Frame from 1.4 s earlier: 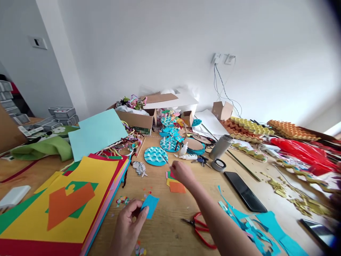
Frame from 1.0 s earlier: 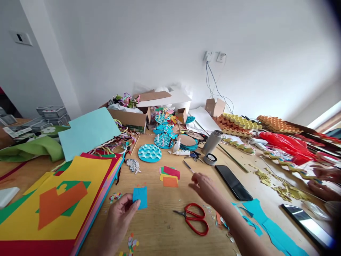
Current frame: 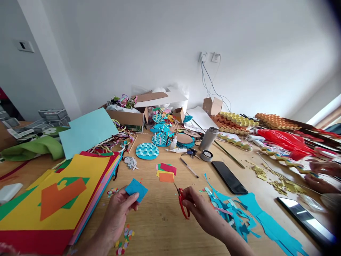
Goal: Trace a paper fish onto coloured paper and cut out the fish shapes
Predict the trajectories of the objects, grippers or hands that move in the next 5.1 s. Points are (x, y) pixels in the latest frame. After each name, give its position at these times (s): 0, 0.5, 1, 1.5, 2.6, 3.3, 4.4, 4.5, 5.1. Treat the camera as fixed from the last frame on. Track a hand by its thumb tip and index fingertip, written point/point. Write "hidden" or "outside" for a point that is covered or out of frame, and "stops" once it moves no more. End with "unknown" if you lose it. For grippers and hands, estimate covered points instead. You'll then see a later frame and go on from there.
small blue paper piece: (137, 190) (144, 181) (145, 183) (144, 186) stops
red-handled scissors: (182, 199) (167, 195) (161, 206) stops
left hand: (140, 194)/(137, 195) (149, 182)/(147, 183) (150, 185)/(148, 186) (152, 187)/(150, 191) (153, 188)/(150, 193) stops
right hand: (183, 199)/(185, 204) (161, 187)/(161, 198) (151, 202)/(158, 213) (152, 201)/(156, 215) stops

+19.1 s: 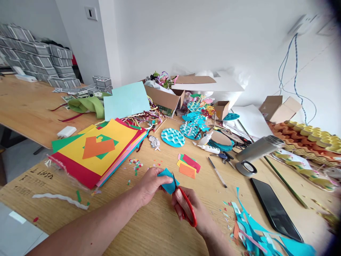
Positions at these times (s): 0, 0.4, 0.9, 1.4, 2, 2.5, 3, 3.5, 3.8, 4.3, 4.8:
small blue paper piece: (169, 180) (169, 180) (169, 181) (168, 180) (168, 180) (168, 179) (169, 179) (169, 173) (170, 168) stops
left hand: (174, 180)/(171, 181) (174, 179)/(171, 181) (175, 180)/(170, 182) (175, 179)/(170, 182) (175, 179)/(170, 182) (175, 179)/(172, 181) (175, 181)/(173, 181) (173, 178)/(173, 177) (172, 176)/(169, 173) (170, 174)/(167, 173) (167, 174)/(163, 174)

